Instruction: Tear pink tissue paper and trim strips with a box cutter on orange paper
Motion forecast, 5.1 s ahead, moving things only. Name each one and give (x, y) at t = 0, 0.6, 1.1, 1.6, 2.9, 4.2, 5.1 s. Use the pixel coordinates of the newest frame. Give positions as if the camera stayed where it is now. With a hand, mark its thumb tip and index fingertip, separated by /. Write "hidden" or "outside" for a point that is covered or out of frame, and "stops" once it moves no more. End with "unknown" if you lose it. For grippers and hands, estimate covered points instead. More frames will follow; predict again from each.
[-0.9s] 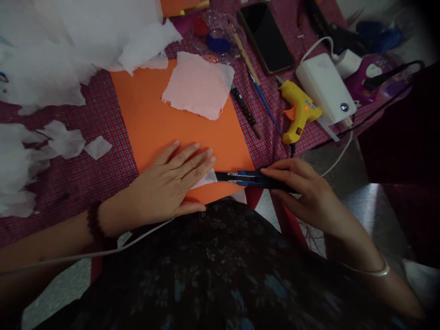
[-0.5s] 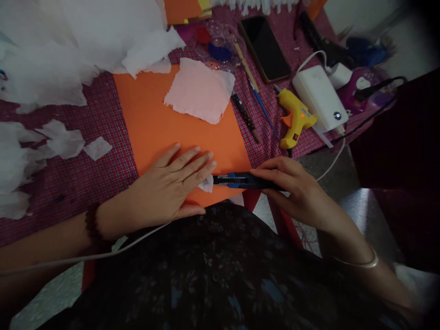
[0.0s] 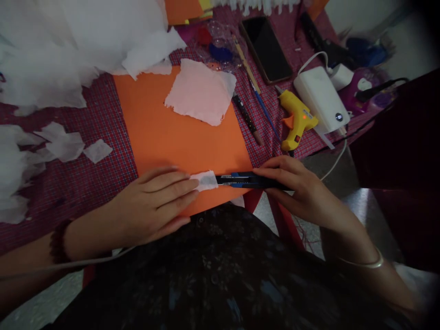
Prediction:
black and blue box cutter: (249, 181) (244, 183) (243, 189) (245, 195) (239, 185) (241, 184) (258, 172)
left hand: (185, 211)/(196, 195) (191, 216)/(209, 179) (196, 215)/(212, 177) (196, 212)/(212, 174) (163, 222)/(180, 197) (205, 162)/(201, 170) (243, 162)/(247, 145)
right hand: (267, 185)/(249, 172) (259, 187)/(239, 175) (261, 197)/(242, 182) (263, 204)/(248, 188) (257, 190)/(236, 177) (257, 191)/(243, 176) (274, 178)/(259, 165)

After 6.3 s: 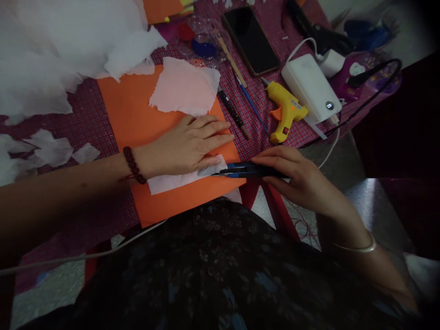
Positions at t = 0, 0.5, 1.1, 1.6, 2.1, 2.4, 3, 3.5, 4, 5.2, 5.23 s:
black and blue box cutter: (247, 170) (247, 179) (247, 177) (246, 174) (245, 169) (251, 174) (242, 171) (235, 172) (235, 173) (241, 189) (242, 189)
left hand: (223, 160)/(232, 138) (222, 161)/(231, 138) (203, 166)/(211, 142) (202, 162)/(211, 141) (203, 165)/(211, 142) (197, 165)/(210, 147) (202, 162)/(212, 144) stops
right hand: (263, 175)/(247, 162) (266, 183)/(253, 170) (264, 182)/(250, 169) (261, 178)/(245, 166) (259, 174)/(243, 161) (268, 179)/(249, 166) (260, 176)/(242, 165) (250, 175)/(234, 164) (250, 176)/(233, 164) (260, 197)/(249, 183) (261, 197)/(249, 184)

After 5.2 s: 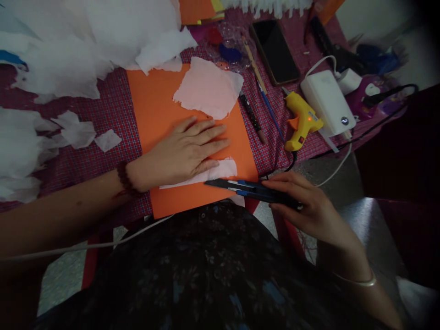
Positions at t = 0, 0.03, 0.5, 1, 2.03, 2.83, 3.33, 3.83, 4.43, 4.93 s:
black and blue box cutter: (253, 191) (254, 191) (265, 191) (279, 188) (274, 182) (273, 185) (278, 184) (250, 179) (246, 179) (239, 180)
narrow pink tissue strip: (199, 177) (199, 177) (204, 171) (219, 168) (218, 167) (201, 174) (192, 173) (214, 168) (198, 176) (198, 176)
left hand: (217, 160)/(228, 144) (217, 160)/(228, 145) (214, 159)/(212, 164) (231, 162)/(227, 166) (226, 159)/(231, 156) (225, 164)/(220, 167) (181, 199)/(190, 194) (201, 187)/(218, 179) (174, 191)/(187, 168) (180, 197)/(192, 167)
right hand: (271, 201)/(262, 186) (272, 201)/(263, 186) (283, 203)/(274, 186) (297, 205)/(292, 186) (287, 197)/(282, 179) (287, 199)/(280, 182) (293, 200)/(288, 180) (264, 188)/(252, 174) (260, 187)/(247, 172) (254, 186)/(239, 173)

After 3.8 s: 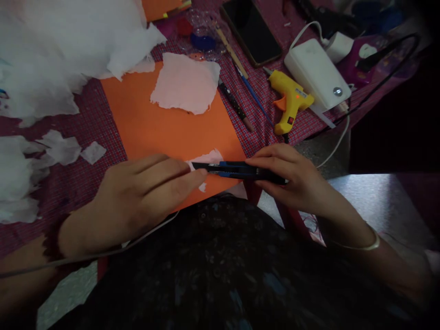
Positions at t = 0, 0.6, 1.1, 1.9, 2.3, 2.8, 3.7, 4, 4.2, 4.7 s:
black and blue box cutter: (239, 171) (236, 171) (229, 173) (222, 179) (226, 187) (229, 187) (219, 181) (213, 181) (208, 182) (210, 192)
narrow pink tissue strip: (198, 165) (189, 174) stops
left hand: (185, 186)/(201, 176) (167, 193)/(178, 169) (174, 198)/(181, 167) (190, 195)/(201, 165) (193, 196)/(201, 163) (189, 156)/(195, 136) (198, 162)/(205, 133) (199, 162)/(207, 134) (199, 161)/(204, 132) (196, 158)/(204, 132)
right hand: (256, 178)/(240, 165) (252, 177)/(235, 164) (246, 177)/(228, 165) (242, 183)/(223, 171) (248, 195)/(233, 181) (250, 193)/(235, 181) (239, 188)/(222, 176) (231, 187)/(213, 175) (226, 189)/(208, 177) (232, 201)/(214, 188)

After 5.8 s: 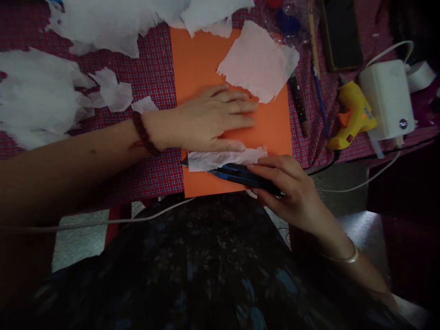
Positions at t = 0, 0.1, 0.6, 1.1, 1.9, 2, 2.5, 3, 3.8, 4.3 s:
black and blue box cutter: (234, 173) (233, 173) (233, 187) (286, 153) (285, 150) (286, 150) (277, 152) (271, 152) (292, 137) (277, 132)
narrow pink tissue strip: (225, 159) (225, 159) (225, 159) (225, 159) (212, 142) (210, 136) (195, 74) outside outside outside
square pink tissue piece: (258, 61) (258, 61) (258, 61) (258, 61) (258, 61) (258, 61) (258, 61) (258, 61) (207, 95) (212, 134)
left hand: (244, 146)/(253, 126) (241, 139)/(246, 126) (230, 150)/(244, 123) (204, 130)/(202, 132) (188, 150)/(180, 149) (185, 145)/(176, 143) (169, 36)/(173, 8) outside (201, 126)/(202, 128) (209, 165)/(203, 172)
right hand: (253, 187)/(242, 168) (253, 188)/(244, 168) (256, 204)/(247, 185) (304, 191)/(308, 167) (294, 175)/(299, 157) (295, 174)/(300, 157) (287, 172)/(292, 156) (285, 171)/(290, 156) (300, 159)/(304, 142) (232, 170)/(220, 143)

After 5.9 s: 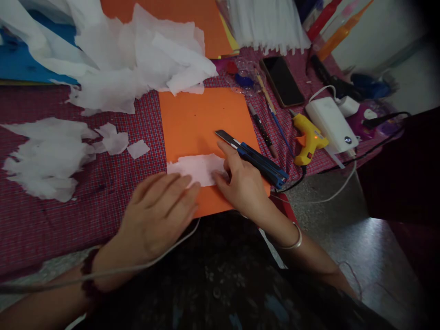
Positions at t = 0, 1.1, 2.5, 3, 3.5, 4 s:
black and blue box cutter: (252, 157) (252, 157) (252, 157) (248, 154) (254, 160) (254, 187)
square pink tissue piece: (197, 171) (193, 187) (202, 185) (204, 189) (215, 186) (223, 194)
right hand: (219, 172)/(216, 144) (197, 178)/(202, 179) (224, 195)/(209, 190) (258, 172)/(251, 153) (271, 176)/(261, 158) (274, 192)/(259, 180)

